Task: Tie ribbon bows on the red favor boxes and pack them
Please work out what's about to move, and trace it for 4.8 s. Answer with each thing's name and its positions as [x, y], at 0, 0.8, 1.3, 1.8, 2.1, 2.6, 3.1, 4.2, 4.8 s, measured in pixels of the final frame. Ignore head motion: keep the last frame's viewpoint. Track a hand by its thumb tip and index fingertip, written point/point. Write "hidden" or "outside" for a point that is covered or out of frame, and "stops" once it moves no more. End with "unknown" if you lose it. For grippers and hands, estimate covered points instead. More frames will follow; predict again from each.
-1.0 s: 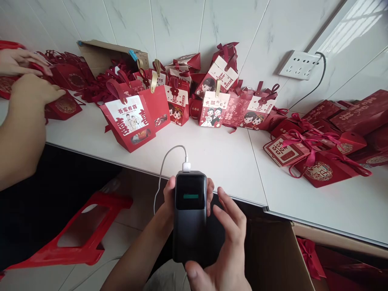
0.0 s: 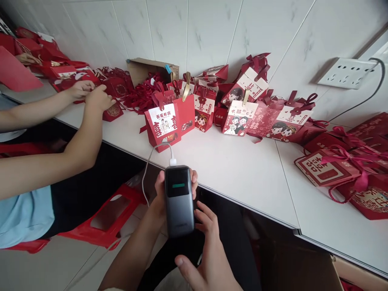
dark gray power bank with white cable: [179, 201] [196, 214] [195, 216] [199, 217] [200, 217] [200, 216] [198, 226] [182, 233] [162, 192]
left hand: [158, 171]/[189, 180] [174, 176]/[208, 190] [174, 178]/[210, 192] [179, 179]/[214, 193] [180, 178]/[215, 193] [181, 178]/[216, 194] [176, 183]/[214, 200] [158, 196]/[189, 187] [160, 182]/[156, 181]
right hand: [180, 253]/[195, 211] [188, 255]/[211, 225] [188, 256]/[212, 227] [189, 259]/[215, 228] [189, 259]/[215, 228] [188, 261]/[216, 227] [186, 273]/[216, 236] [177, 284]/[200, 230] [176, 230]/[174, 210]

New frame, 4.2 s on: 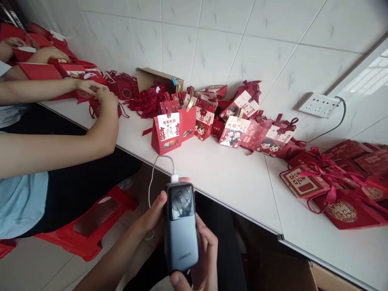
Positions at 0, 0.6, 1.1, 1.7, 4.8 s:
dark gray power bank with white cable: [182, 226] [159, 194] [158, 182] [147, 205] hidden
left hand: [165, 191]/[189, 188] [158, 184]/[154, 183] [156, 175]/[151, 170] [150, 197]/[146, 185] unknown
right hand: [177, 272]/[198, 226] [171, 231]/[170, 212] [195, 229]/[191, 227] [191, 229]/[188, 229] unknown

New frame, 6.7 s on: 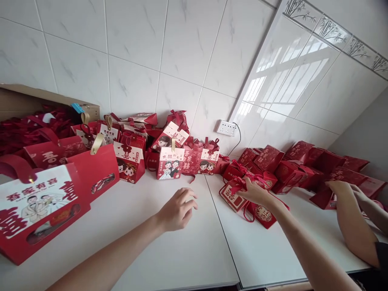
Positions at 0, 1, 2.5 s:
left hand: [188, 206]/[196, 209] [175, 187]/[178, 176] [150, 161]/[150, 168]

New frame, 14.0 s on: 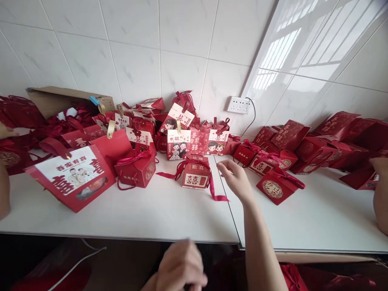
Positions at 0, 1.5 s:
red favor box with cream double-happiness panel and ribbon: [196, 175] [187, 173]
right hand: [215, 165]/[216, 171] [220, 138]/[208, 142]

